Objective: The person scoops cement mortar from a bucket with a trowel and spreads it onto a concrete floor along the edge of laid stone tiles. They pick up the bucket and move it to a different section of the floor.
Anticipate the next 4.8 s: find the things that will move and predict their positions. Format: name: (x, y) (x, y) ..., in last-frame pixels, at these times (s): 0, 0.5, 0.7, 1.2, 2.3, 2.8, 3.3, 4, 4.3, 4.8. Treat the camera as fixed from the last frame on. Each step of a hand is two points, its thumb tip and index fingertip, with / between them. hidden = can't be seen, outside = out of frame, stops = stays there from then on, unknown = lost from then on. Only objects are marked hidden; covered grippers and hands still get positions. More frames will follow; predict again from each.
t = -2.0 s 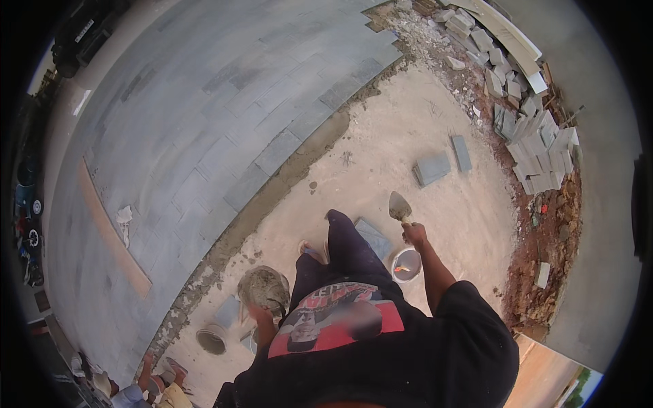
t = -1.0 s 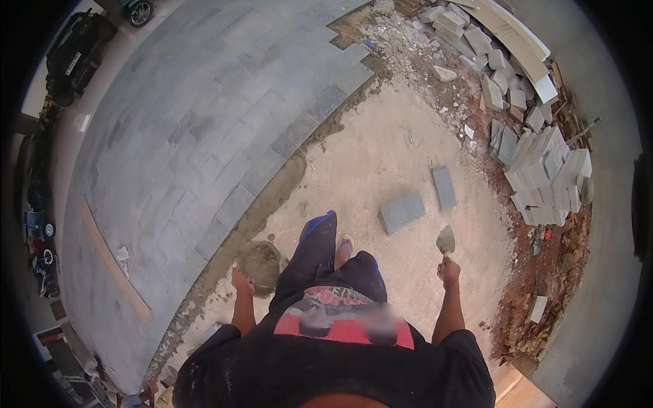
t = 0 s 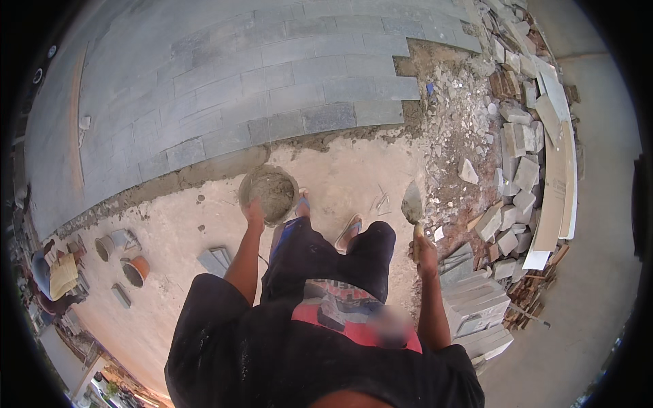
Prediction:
white bucket of mortar: (268, 195) (295, 193) (303, 192) (303, 199) (312, 194) (304, 196) stops
trowel with wooden handle: (415, 216) (387, 164) (353, 168) (316, 185) (322, 196) (317, 195) (309, 159) (304, 152) (298, 150) (305, 152)
left hand: (255, 195)/(256, 199) (285, 194)/(290, 200) (296, 192)/(302, 201) (274, 210)/(277, 213) (290, 198)/(295, 198) (277, 203)/(282, 206) (264, 177)/(260, 180) (271, 165)/(267, 166) stops
right hand: (419, 233)/(413, 236) (396, 187)/(396, 182) (369, 182)/(367, 172) (327, 183)/(321, 178) (330, 204)/(327, 196) (336, 200)/(333, 196) (325, 168)/(321, 160) (318, 158)/(316, 149) (309, 153)/(309, 145) (312, 153)/(314, 155)

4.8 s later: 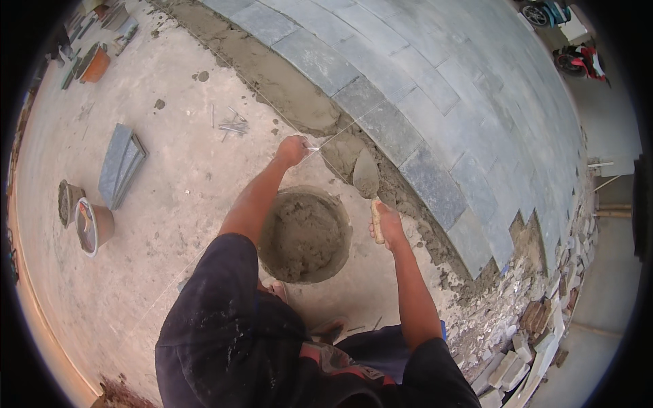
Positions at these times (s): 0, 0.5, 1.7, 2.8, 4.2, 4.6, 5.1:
white bucket of mortar: (304, 235) (304, 235) (331, 235) (327, 230) (336, 242) stops
trowel with wooden handle: (369, 189) (352, 174) (355, 246) (383, 234) (338, 239) (369, 240) (343, 261)
left hand: (308, 152)/(306, 148) (247, 158)/(239, 154) (321, 188)/(306, 205) (295, 190)/(297, 207) (318, 208)/(307, 222) (324, 215)/(312, 229) (319, 215)/(305, 229)
right hand: (379, 200)/(373, 206) (361, 186)/(359, 193) (366, 273)/(372, 259) (391, 267)/(392, 252) (353, 262)/(348, 249) (378, 264)/(378, 246) (352, 285)/(354, 267)

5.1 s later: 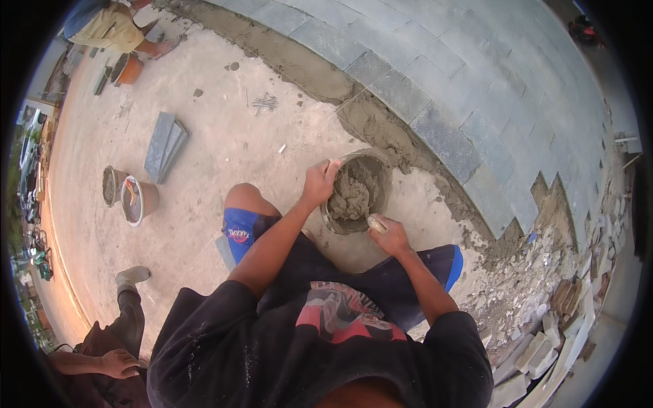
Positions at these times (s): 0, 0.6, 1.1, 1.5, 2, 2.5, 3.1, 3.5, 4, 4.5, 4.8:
white bucket of mortar: (355, 192) (359, 196) (357, 188) (342, 182) (326, 183) stops
trowel with wooden handle: (363, 208) (366, 211) (358, 209) (411, 177) (380, 124) (375, 132) (373, 121) (371, 123) (389, 135) (409, 154) (382, 125)
left hand: (336, 160)/(326, 175) (344, 166)/(332, 181) (331, 155)/(325, 171) (305, 151)/(304, 163) (319, 134)/(311, 131) (315, 129)/(310, 131) (312, 133)/(311, 135) (313, 132)/(312, 135) (313, 135)/(305, 139) (305, 145)/(295, 160) (303, 142)/(296, 156)
right hand: (372, 230)/(373, 214) (376, 224)/(379, 217) (371, 233)/(370, 226) (422, 206)/(420, 198) (390, 142)/(400, 129) (379, 145)/(384, 150) (380, 134)/(392, 135) (372, 132)/(376, 141) (390, 142)/(395, 156) (407, 158)/(411, 171) (382, 129)/(386, 143)

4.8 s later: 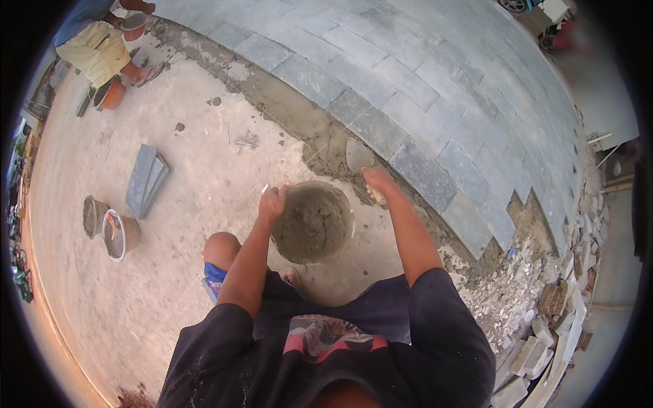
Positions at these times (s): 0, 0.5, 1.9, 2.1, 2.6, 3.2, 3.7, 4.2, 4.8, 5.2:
white bucket of mortar: (311, 222) (311, 222) (341, 234) (344, 235) (345, 240) (336, 232) (336, 229) stops
trowel with wooden handle: (362, 163) (389, 186) (336, 255) (354, 249) (361, 246) (332, 253) (413, 224) (394, 206) (387, 200) (369, 195)
left hand: (287, 183)/(279, 196) (280, 189)/(277, 203) (335, 201)/(325, 208) (336, 203)/(326, 211) (348, 210)/(336, 216) (315, 197)/(306, 209) (313, 194)/(307, 206) (315, 195)/(308, 206) (307, 191)/(301, 205) (305, 193)/(301, 205)
right hand: (363, 167)/(366, 181) (390, 195)/(395, 202) (342, 267)/(343, 261) (363, 264)/(364, 251) (364, 258)/(366, 253) (343, 272)/(342, 265) (413, 242)/(421, 231) (397, 220)/(405, 217) (396, 214)/(403, 215) (372, 205)/(374, 213)

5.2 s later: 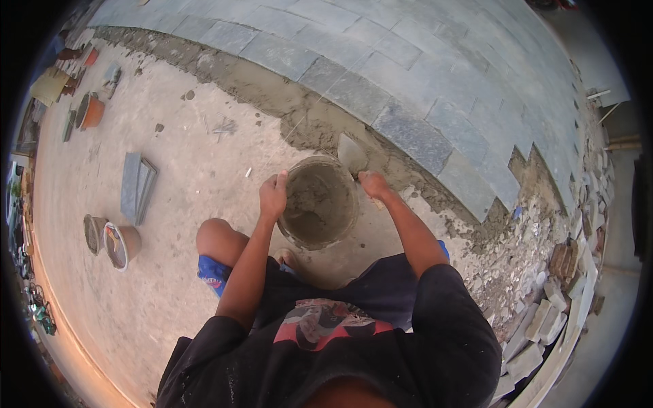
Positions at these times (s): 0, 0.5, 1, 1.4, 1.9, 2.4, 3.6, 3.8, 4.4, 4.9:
white bucket of mortar: (317, 202) (317, 203) (319, 200) (320, 199) (323, 202) (307, 202) (362, 173) (365, 181) (409, 197) (373, 174)
trowel with wooden handle: (356, 163) (349, 151) (383, 158) (401, 172) (352, 203) (333, 196) (372, 176) (399, 174) (381, 219) (422, 212)
left hand: (284, 171)/(283, 184) (286, 172)/(283, 186) (291, 166)/(287, 181) (291, 163)/(287, 178) (298, 168)/(291, 183) (298, 165)/(285, 177) (373, 148)/(351, 156) (379, 159)/(359, 164) (404, 171)/(378, 179) (347, 141)/(331, 161)
right hand: (360, 173)/(364, 181) (357, 161)/(364, 166) (386, 173)/(395, 173) (405, 184)/(413, 186) (365, 228)/(374, 213) (346, 212)/(346, 198) (375, 201)/(379, 195) (399, 193)/(407, 186) (383, 237)/(376, 231) (422, 239)/(417, 228)

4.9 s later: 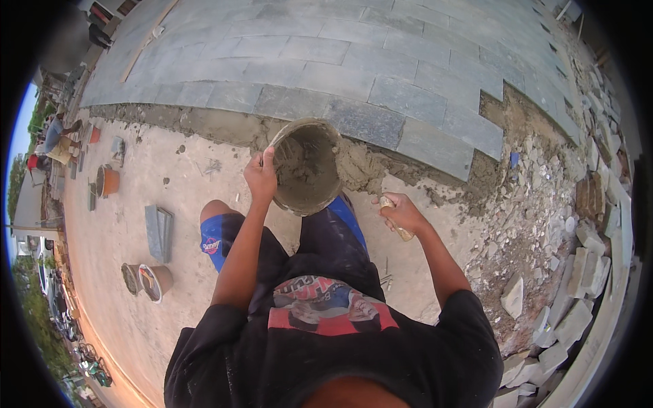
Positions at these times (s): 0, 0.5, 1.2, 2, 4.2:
white bucket of mortar: (305, 166) (306, 171) (318, 170) (321, 168) (262, 171)
trowel with wooden handle: (374, 187) (342, 169) (342, 178) (321, 194) (382, 167)
left hand: (270, 148)/(267, 167) (278, 152)/(271, 170) (313, 158)/(299, 168) (309, 159)/(297, 170) (226, 161)/(226, 181)
right hand: (380, 213)/(376, 203) (366, 199)/(367, 184) (347, 200)/(351, 187) (328, 212)/(320, 206) (387, 179)/(399, 178)

